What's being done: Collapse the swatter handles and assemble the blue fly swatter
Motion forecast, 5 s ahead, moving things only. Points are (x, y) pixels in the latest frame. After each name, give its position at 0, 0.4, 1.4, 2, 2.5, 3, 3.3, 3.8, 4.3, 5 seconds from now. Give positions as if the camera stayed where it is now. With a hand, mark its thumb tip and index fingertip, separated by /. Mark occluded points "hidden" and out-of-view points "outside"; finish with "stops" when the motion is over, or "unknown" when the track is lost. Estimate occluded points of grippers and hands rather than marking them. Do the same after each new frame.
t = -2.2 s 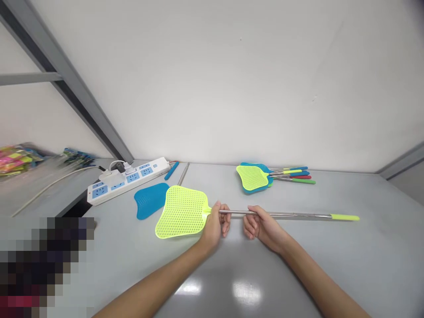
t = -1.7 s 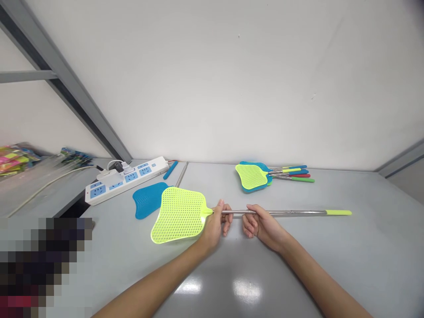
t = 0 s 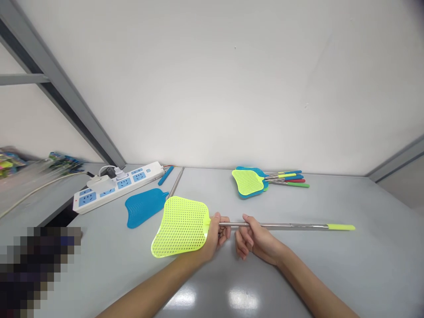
neon yellow telescopic fly swatter: (238, 224) (240, 226) (241, 218) (249, 215) (249, 214) (258, 210) (258, 210) (257, 211) (255, 215) (254, 216)
left hand: (220, 214)/(228, 239) (220, 213)/(226, 240) (226, 211)/(232, 232) (228, 209)/(229, 220) (215, 207)/(225, 214) (211, 202)/(214, 212) (211, 202)/(215, 213) (211, 203)/(216, 212) (217, 207)/(227, 219) (219, 209)/(226, 204)
right hand: (245, 215)/(254, 244) (245, 216)/(253, 246) (248, 210)/(256, 230) (250, 207)/(257, 227) (252, 207)/(256, 225) (258, 204)/(259, 219) (257, 204)/(258, 219) (257, 204)/(257, 218) (254, 210)/(253, 222) (251, 209)/(249, 222)

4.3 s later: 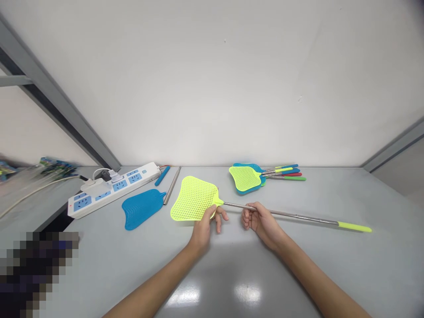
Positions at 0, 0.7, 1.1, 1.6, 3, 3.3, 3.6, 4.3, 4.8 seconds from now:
neon yellow telescopic fly swatter: (252, 208) (251, 210) (251, 210) (248, 209) (253, 209) (252, 212) (246, 208) (244, 203) (244, 202)
left hand: (214, 204)/(224, 215) (216, 205)/(223, 200) (217, 204)/(225, 200) (219, 204)/(231, 196) (216, 198)/(225, 214) (217, 200)/(227, 217) (216, 200)/(224, 216) stops
right hand: (251, 204)/(250, 216) (248, 203)/(246, 216) (248, 203)/(246, 215) (249, 202)/(245, 216) (246, 203)/(254, 223) (241, 205)/(248, 224) (233, 203)/(238, 222) (230, 197)/(232, 214) (232, 195)/(236, 208)

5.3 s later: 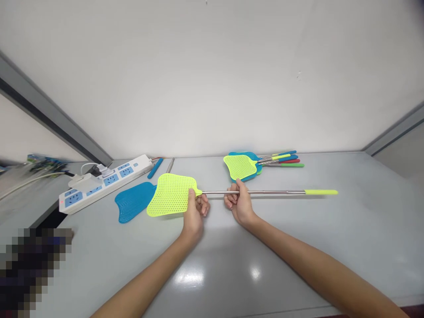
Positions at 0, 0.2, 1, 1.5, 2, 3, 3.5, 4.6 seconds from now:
neon yellow telescopic fly swatter: (233, 193) (241, 195) (243, 197) (241, 197) (243, 196) (223, 191) stops
left hand: (193, 189)/(207, 202) (204, 188)/(213, 203) (210, 192)/(218, 207) (212, 192)/(221, 209) (205, 190)/(217, 207) (178, 188)/(190, 196) (180, 187)/(193, 195) (179, 189)/(195, 194)
right hand: (238, 181)/(239, 198) (243, 183)/(243, 201) (240, 186)/(242, 203) (238, 185)/(241, 204) (233, 185)/(237, 203) (247, 181)/(244, 201) (252, 181)/(246, 201) (244, 182)/(245, 199)

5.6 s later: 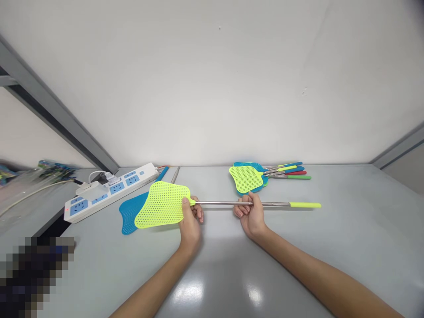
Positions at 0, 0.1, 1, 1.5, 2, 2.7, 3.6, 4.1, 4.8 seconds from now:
left hand: (186, 200)/(199, 203) (186, 199)/(198, 203) (189, 200)/(197, 203) (189, 199)/(199, 204) (185, 199)/(196, 203) (186, 199)/(196, 202) (186, 200)/(196, 205) (189, 201)/(200, 209) (192, 204)/(202, 213)

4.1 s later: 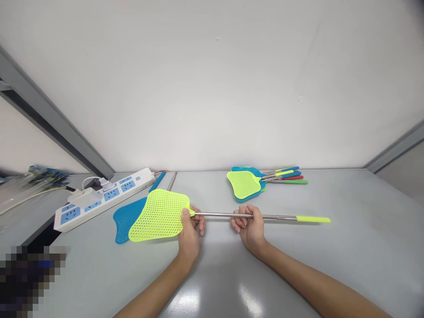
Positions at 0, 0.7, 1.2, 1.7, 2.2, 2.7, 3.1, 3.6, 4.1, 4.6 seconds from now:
neon yellow telescopic fly swatter: (227, 215) (225, 216) (227, 216) (223, 214) (226, 212) (226, 212) (225, 212) (220, 209) (205, 221) (202, 237)
left hand: (186, 208)/(197, 216) (189, 212)/(199, 220) (190, 214)/(200, 222) (179, 212)/(191, 218) (191, 208)/(198, 217) (192, 208)/(202, 218) (192, 208)/(201, 217) (190, 206)/(195, 216) (193, 210)/(197, 227) (225, 224)/(215, 254)
right hand: (248, 204)/(249, 223) (247, 205)/(250, 223) (248, 203)/(250, 221) (256, 197)/(257, 214) (260, 197)/(262, 212) (259, 197)/(262, 212) (258, 197)/(260, 214) (253, 195)/(256, 211) (239, 206)/(245, 227) (236, 216)/(242, 239)

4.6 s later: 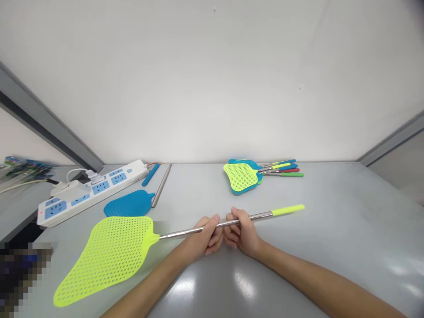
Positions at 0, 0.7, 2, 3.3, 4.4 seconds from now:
neon yellow telescopic fly swatter: (197, 230) (203, 237) (217, 217) (218, 225) (223, 218)
left hand: (221, 217)/(211, 246) (226, 220)/(223, 252) (209, 208)/(205, 232) (215, 215)/(211, 238) (211, 210)/(213, 230)
right hand: (232, 208)/(239, 231) (232, 207)/(240, 229) (250, 203)/(252, 222) (245, 206)/(248, 226) (242, 202)/(246, 221)

